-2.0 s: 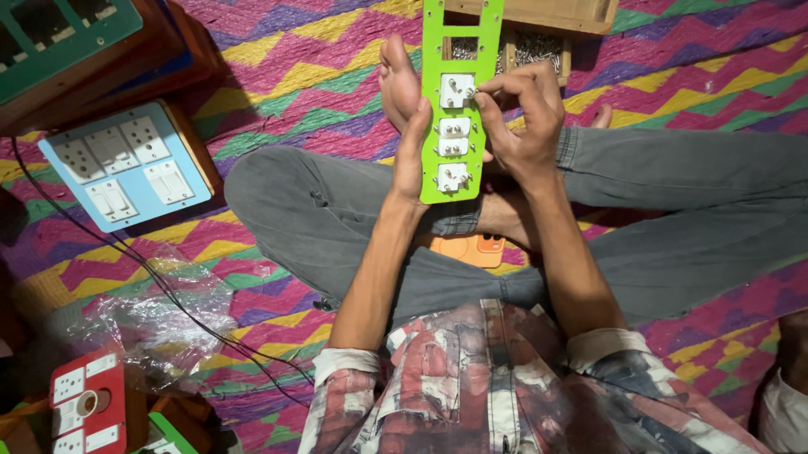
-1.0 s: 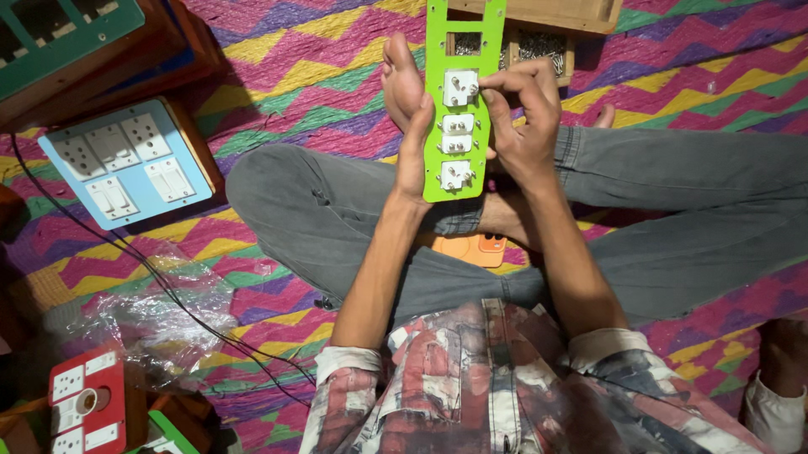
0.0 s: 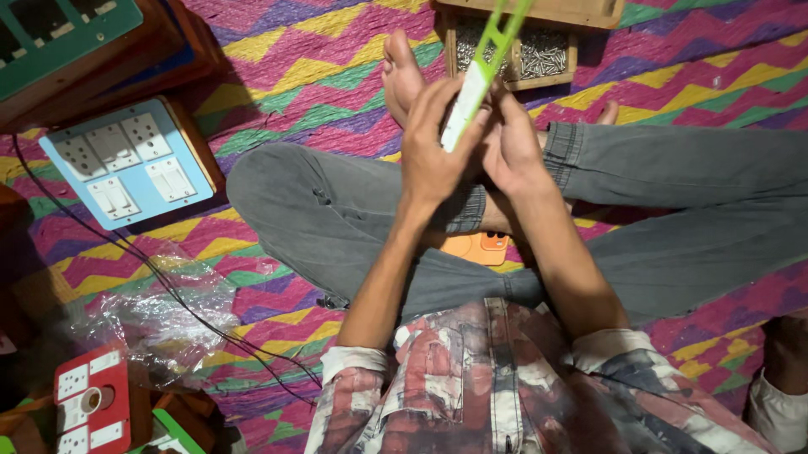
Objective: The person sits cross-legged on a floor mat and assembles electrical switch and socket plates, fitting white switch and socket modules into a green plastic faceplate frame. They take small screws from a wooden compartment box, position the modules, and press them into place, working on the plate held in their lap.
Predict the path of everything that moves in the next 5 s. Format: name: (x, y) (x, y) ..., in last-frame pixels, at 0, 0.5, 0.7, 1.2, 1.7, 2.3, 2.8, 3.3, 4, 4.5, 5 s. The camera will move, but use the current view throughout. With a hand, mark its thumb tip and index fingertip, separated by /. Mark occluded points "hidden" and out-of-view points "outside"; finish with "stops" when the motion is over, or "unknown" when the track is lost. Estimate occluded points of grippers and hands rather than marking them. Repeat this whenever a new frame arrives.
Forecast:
lime green faceplate with white modules: (477, 81) (419, 78) (411, 74) (408, 74) (409, 74) (409, 74) (410, 74) (409, 74) (409, 74) (412, 74) (429, 77)
left hand: (479, 119)/(456, 83) (399, 85)/(424, 70) (382, 89)/(424, 82) (381, 84)/(426, 80) (383, 84)/(425, 79) (381, 85)/(425, 80) (383, 84)/(426, 80) (382, 83)/(426, 79) (381, 85)/(426, 80) (384, 85)/(424, 75) (392, 90)/(425, 57)
right hand: (500, 79)/(475, 74) (553, 51)/(504, 37) (557, 51)/(512, 38) (466, 59)/(465, 45) (469, 59)/(474, 52) (474, 60)/(474, 51) (476, 52)/(481, 46) (477, 52)/(481, 44) (483, 44)/(486, 34) (506, 58)/(525, 49) (483, 83)/(491, 60)

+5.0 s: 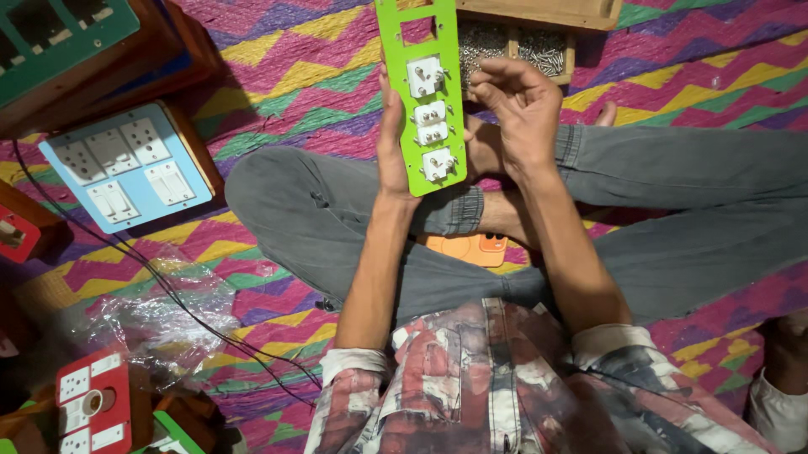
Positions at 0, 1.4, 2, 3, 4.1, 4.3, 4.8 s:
lime green faceplate with white modules: (424, 81) (436, 85) (442, 89) (445, 91) (440, 91) stops
left hand: (388, 94)/(420, 62) (400, 97)/(444, 70) (404, 99)/(448, 68) (405, 101)/(449, 70) (397, 99)/(441, 65) (397, 96)/(426, 55) (400, 98)/(431, 57)
right hand: (477, 87)/(485, 64) (474, 84)/(477, 70) (479, 90)/(481, 82) (470, 90)/(476, 77) (456, 107)/(466, 78) (453, 102)/(481, 73) (457, 106)/(465, 80)

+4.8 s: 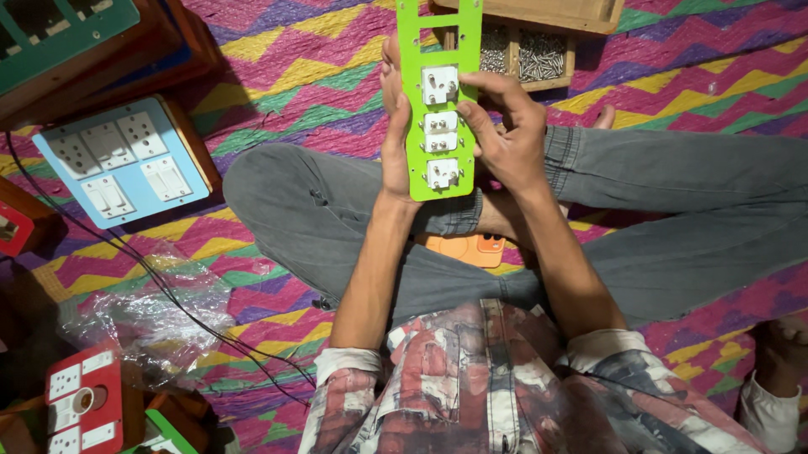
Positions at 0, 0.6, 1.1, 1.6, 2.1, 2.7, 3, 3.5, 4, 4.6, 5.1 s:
lime green faceplate with white modules: (439, 91) (458, 93) (468, 98) (465, 98) (435, 84) (447, 88) (455, 92) (460, 95) stops
left hand: (401, 97)/(433, 57) (428, 104)/(458, 77) (445, 108)/(466, 87) (436, 104)/(468, 94) (401, 99)/(435, 72) (414, 96)/(452, 80) (422, 99)/(459, 80) (426, 98)/(460, 75) (416, 103)/(469, 102) (418, 102)/(465, 88) (428, 99)/(468, 100)
right hand: (458, 106)/(467, 80) (482, 91)/(487, 79) (487, 99)/(496, 89) (491, 97)/(496, 86) (509, 83)/(520, 76) (498, 98)/(507, 92) (492, 98)/(500, 84) (482, 96)/(489, 85) (478, 98)/(483, 85) (474, 105)/(491, 90) (485, 94)/(491, 86)

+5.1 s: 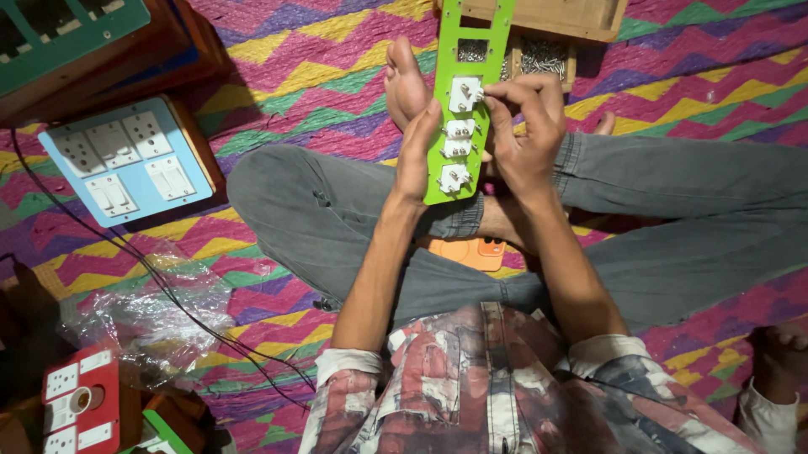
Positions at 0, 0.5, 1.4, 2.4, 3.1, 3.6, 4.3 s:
lime green faceplate with white modules: (465, 98) (443, 87) (413, 73) (422, 76) (439, 84) stops
left hand: (432, 102)/(471, 103) (409, 101)/(435, 69) (380, 88)/(433, 83) (385, 87)/(441, 78) (400, 93)/(435, 59) (403, 98)/(444, 68) (395, 96)/(424, 55)
right hand: (488, 98)/(495, 90) (504, 80)/(508, 75) (466, 84)/(465, 55) (496, 63)/(499, 58) (463, 78)/(468, 65) (462, 83)/(473, 69) (459, 102)/(482, 85)

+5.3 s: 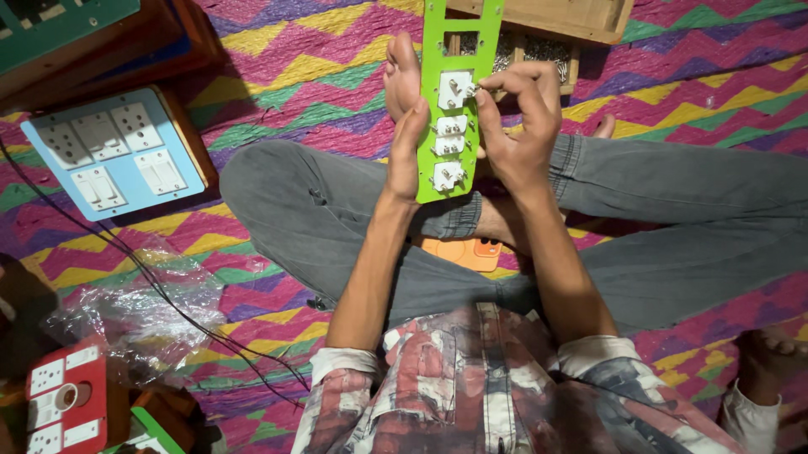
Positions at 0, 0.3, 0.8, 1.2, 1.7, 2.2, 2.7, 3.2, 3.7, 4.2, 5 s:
lime green faceplate with white modules: (454, 95) (455, 95) (461, 97) (457, 95) (469, 97) (435, 82) (423, 79) (422, 77) (427, 81) (432, 78) (438, 80)
left hand: (415, 102)/(458, 83) (418, 103)/(457, 84) (422, 104)/(463, 83) (419, 101)/(460, 86) (429, 103)/(468, 88) (396, 98)/(419, 65) (384, 93)/(432, 72) (383, 90)/(436, 75) (389, 93)/(428, 72) (399, 91)/(427, 58) (403, 91)/(440, 64)
right hand: (480, 95)/(489, 87) (472, 100)/(487, 85) (482, 91)/(490, 88) (475, 94)/(486, 84) (489, 92)/(500, 92) (509, 77)/(517, 74) (504, 74)/(505, 59) (472, 77)/(459, 32) (485, 77)/(466, 50) (483, 58)/(481, 42) (472, 84)/(475, 67)

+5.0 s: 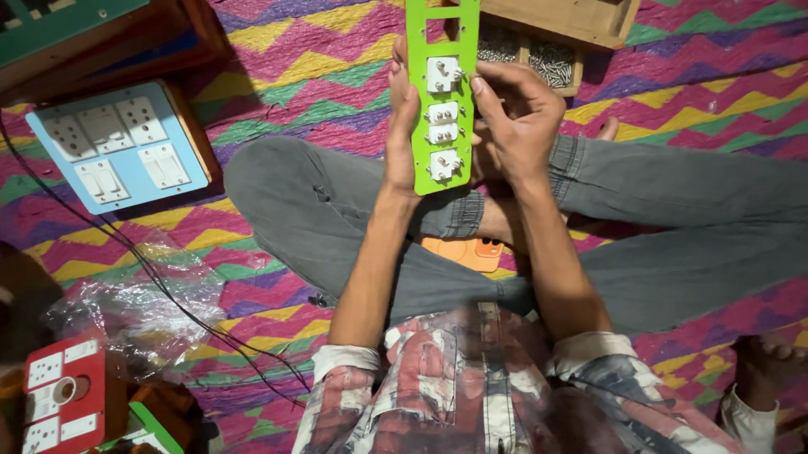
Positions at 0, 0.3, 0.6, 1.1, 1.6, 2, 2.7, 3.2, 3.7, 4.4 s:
lime green faceplate with white modules: (443, 79) (447, 81) (447, 83) (444, 86) (445, 88) (454, 91) (458, 93) (460, 92) (473, 83) (469, 81)
left hand: (408, 90)/(446, 64) (410, 92)/(449, 69) (407, 95)/(450, 71) (404, 93)/(445, 67) (407, 96)/(446, 63) (417, 99)/(467, 92) (420, 98)/(467, 92) (420, 100)/(470, 100) (436, 96)/(479, 103) (437, 93)/(471, 91)
right hand: (478, 84)/(481, 67) (469, 83)/(473, 69) (469, 89)/(474, 77) (459, 102)/(469, 74) (461, 102)/(474, 80) (473, 100)/(489, 83) (480, 91)/(487, 84) (479, 96)/(485, 89) (491, 91)/(501, 86) (491, 90)/(494, 82)

